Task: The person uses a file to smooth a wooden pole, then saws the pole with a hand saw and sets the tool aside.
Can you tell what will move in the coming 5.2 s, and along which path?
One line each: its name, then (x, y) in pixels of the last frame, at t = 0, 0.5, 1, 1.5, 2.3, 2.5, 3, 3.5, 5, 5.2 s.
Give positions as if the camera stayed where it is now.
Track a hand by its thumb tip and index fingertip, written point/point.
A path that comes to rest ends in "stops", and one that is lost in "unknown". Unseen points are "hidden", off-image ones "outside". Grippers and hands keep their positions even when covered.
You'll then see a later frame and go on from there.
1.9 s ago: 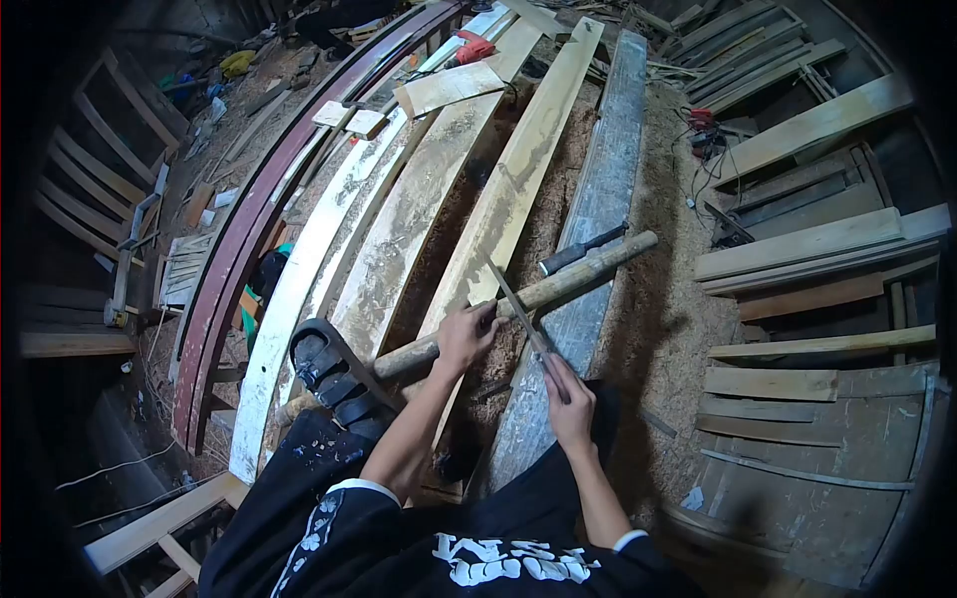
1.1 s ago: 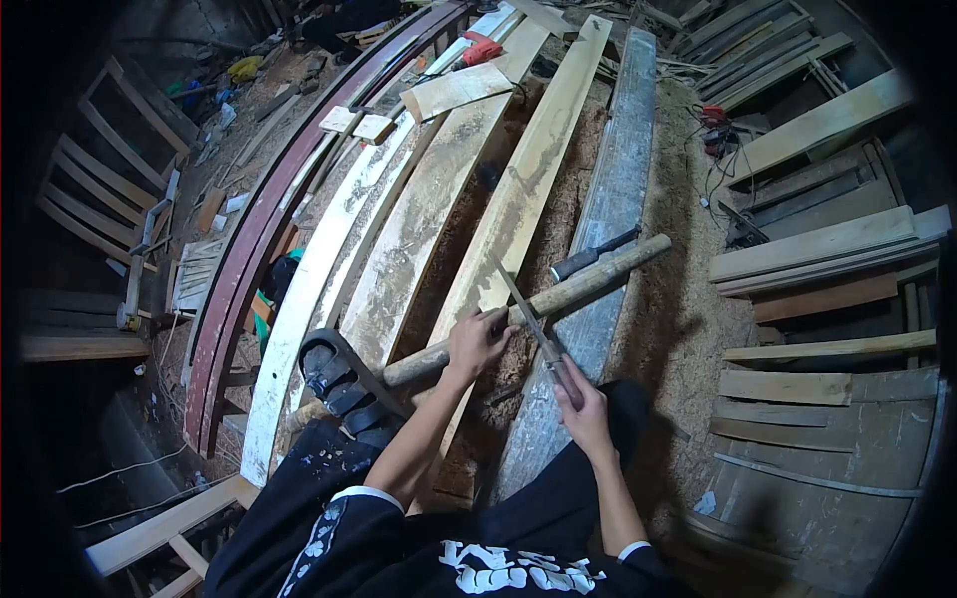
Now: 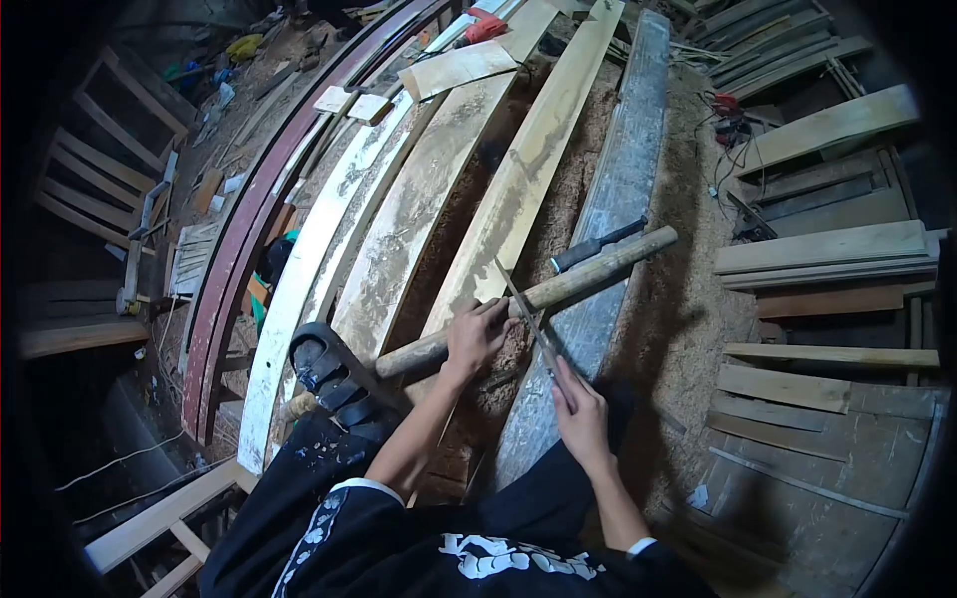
round wooden pole: (492, 314) (498, 313) (492, 321) (486, 325) (486, 327) (484, 326) (492, 325) (490, 327) (489, 332) (492, 337)
narrow hand saw: (537, 332) (546, 346) (556, 360) (553, 359) (555, 370) (547, 307) (539, 333) (553, 358) (555, 366) (554, 369)
right hand: (556, 389)/(561, 358) (562, 405)/(569, 370) (573, 420)/(577, 387) (574, 418)/(577, 384) (578, 429)/(579, 398) (559, 357)/(562, 328) (555, 387)/(557, 355) (572, 413)/(574, 379) (575, 423)/(577, 392) (569, 420)/(570, 388)

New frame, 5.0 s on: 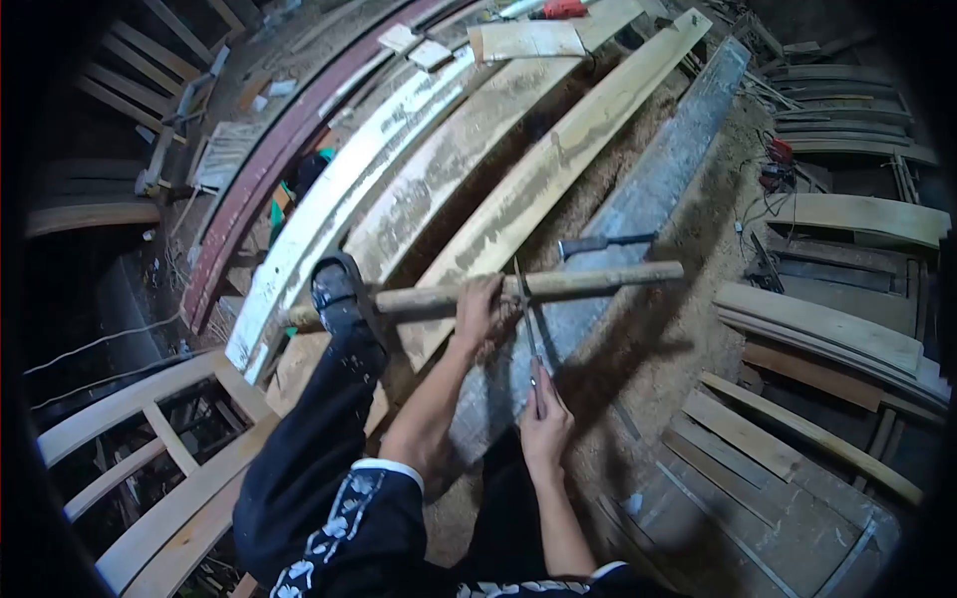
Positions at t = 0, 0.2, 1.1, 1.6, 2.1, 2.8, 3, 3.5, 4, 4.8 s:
round wooden pole: (484, 292) (485, 296) (485, 302) (485, 306) (485, 307) (485, 313) (486, 313) (483, 331) (491, 333) (483, 319)
narrow hand saw: (531, 339) (529, 341) (530, 348) (524, 317) (529, 354) (526, 337) (524, 326) (523, 338) (526, 335) (524, 342)
left hand: (506, 298)/(501, 274) (508, 302)/(504, 279) (508, 305)/(504, 283) (517, 315)/(506, 284) (510, 318)/(504, 292) (510, 326)/(506, 298) (511, 323)/(506, 295) (506, 343)/(506, 316) (498, 349)/(508, 320) (509, 332)/(509, 305)
right hand: (533, 394)/(543, 368) (529, 390)/(537, 363) (527, 392)/(539, 365) (520, 358)/(531, 335) (527, 406)/(539, 381) (523, 391)/(536, 368) (522, 375)/(535, 351) (517, 388)/(531, 362) (518, 382)/(530, 360) (514, 394)/(529, 376)

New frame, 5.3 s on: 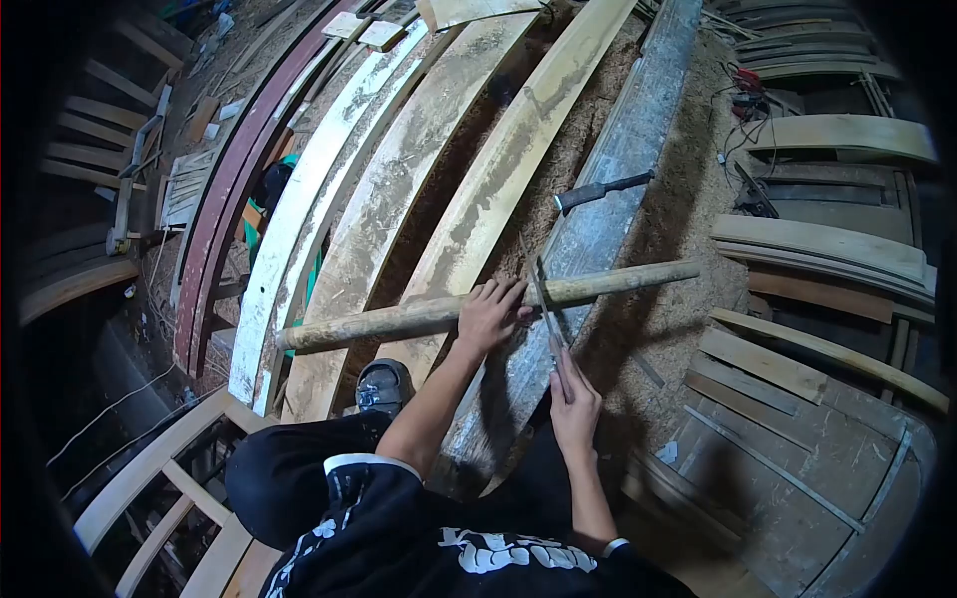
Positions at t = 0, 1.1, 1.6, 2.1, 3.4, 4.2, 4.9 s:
round wooden pole: (493, 305) (495, 305) (500, 240) (468, 213) (430, 191) stops
narrow hand saw: (552, 329) (548, 311) (538, 255) (545, 228) (480, 200) (478, 192) (475, 204)
left hand: (527, 311)/(523, 280) (523, 323)/(525, 286) (509, 257)/(516, 224) (494, 233)/(508, 198) (457, 212)/(463, 175) (457, 205)/(464, 173) (459, 201)/(462, 173)
right hand: (553, 372)/(564, 348) (558, 365)/(568, 340) (545, 312)/(556, 288) (556, 293)/(568, 272) (480, 254)/(494, 232) (475, 245)/(488, 223) (470, 258)/(485, 236)

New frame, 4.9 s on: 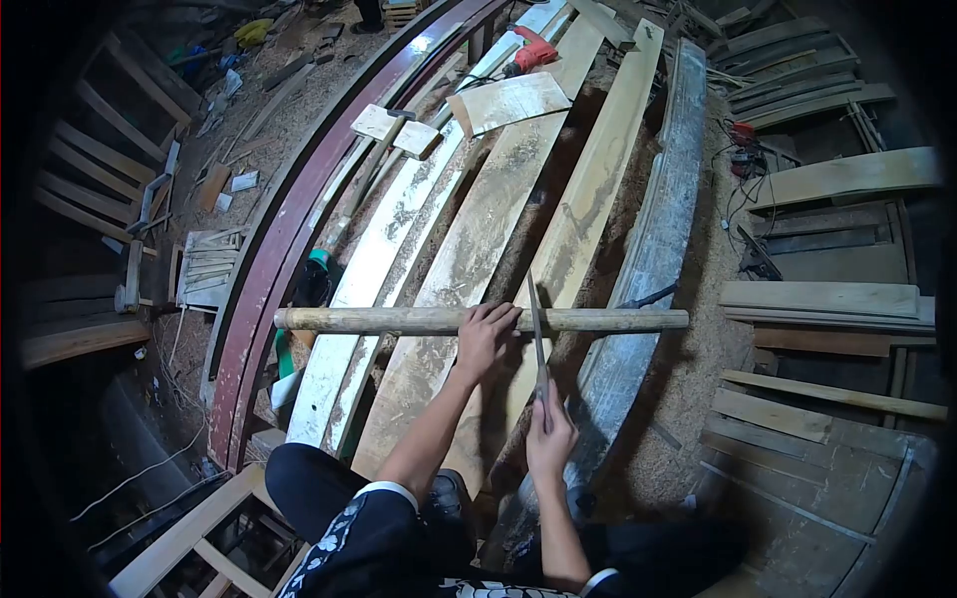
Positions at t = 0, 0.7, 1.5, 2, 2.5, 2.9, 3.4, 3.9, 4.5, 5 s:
round wooden pole: (483, 320) (490, 325) (544, 412) stops
narrow hand saw: (540, 351) (546, 362) (595, 438) (595, 439) (595, 436) (598, 442) (599, 443) (599, 443) (595, 436) (597, 444)
left hand: (514, 334)/(517, 307) (518, 337)/(524, 310) (568, 415)/(559, 392) (569, 413)/(559, 391) (570, 412)/(560, 389) (570, 416)/(562, 394) (556, 420)/(554, 393) (552, 413)/(552, 386) (557, 420)/(556, 394) (560, 415)/(554, 394)
right hand: (540, 402)/(551, 381) (548, 407)/(557, 385) (601, 478)/(604, 457) (604, 477)/(605, 454) (606, 473)/(609, 453) (610, 488)/(613, 467) (608, 481)/(612, 459) stops

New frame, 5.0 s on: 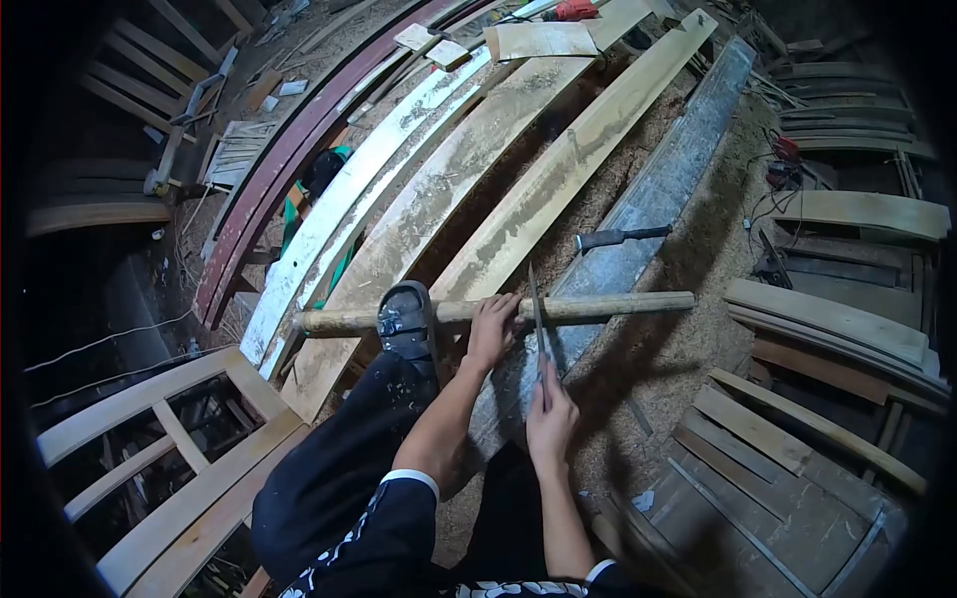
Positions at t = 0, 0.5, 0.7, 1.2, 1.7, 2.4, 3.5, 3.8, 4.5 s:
round wooden pole: (496, 311) (497, 315) (495, 314) (498, 325) (498, 324) (499, 325) (497, 334) stops
narrow hand saw: (540, 338) (541, 349) (543, 353) (543, 369) (548, 369) (546, 364) (539, 346) (541, 360) (543, 365)
left hand: (517, 317)/(516, 293) (520, 322)/(520, 294) (521, 323)/(518, 298) (522, 330)/(516, 307) (521, 330)/(518, 308) (522, 330)/(517, 307) (520, 348)/(519, 319) stops
right hand: (539, 382)/(548, 356) (541, 399)/(549, 371) (542, 402)/(552, 375) (541, 414)/(550, 384) (551, 414)/(556, 387) (552, 410)/(559, 383) (541, 398)/(547, 369) (544, 403)/(549, 375) (546, 406)/(551, 378)

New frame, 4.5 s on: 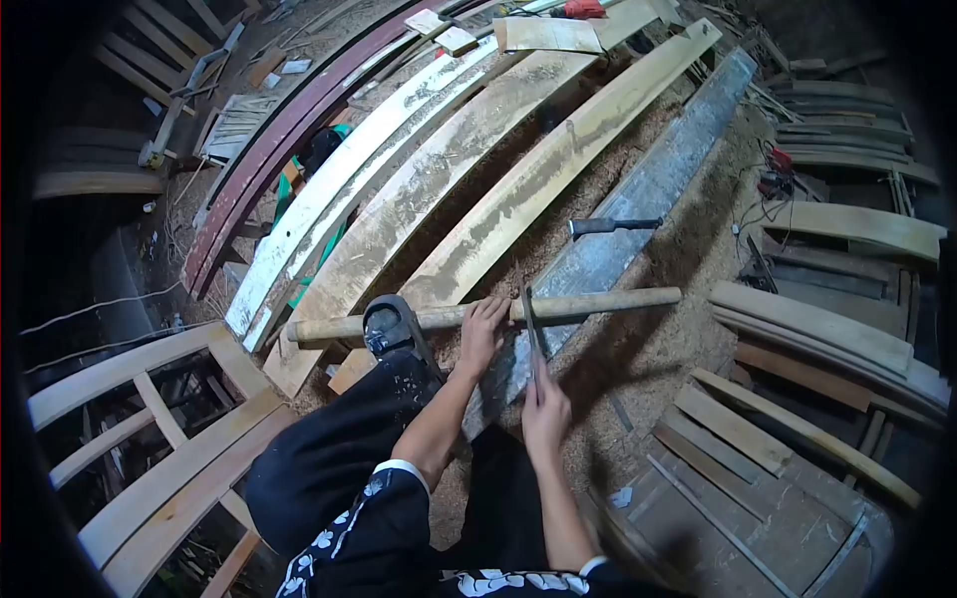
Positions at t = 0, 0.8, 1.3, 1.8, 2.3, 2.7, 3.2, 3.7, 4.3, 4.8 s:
narrow hand saw: (532, 341) (531, 350) (528, 327) (526, 324) (529, 352) (531, 356) (530, 362) (531, 346) (532, 356) (533, 370)
right hand: (534, 382)/(540, 355) (529, 383)/(536, 356) (528, 376)/(534, 349) (525, 367)/(531, 341) (525, 394)/(533, 367) (527, 398)/(536, 371) (525, 404)/(533, 380) (527, 406)/(537, 379) (535, 414)/(542, 384) (530, 409)/(536, 381)

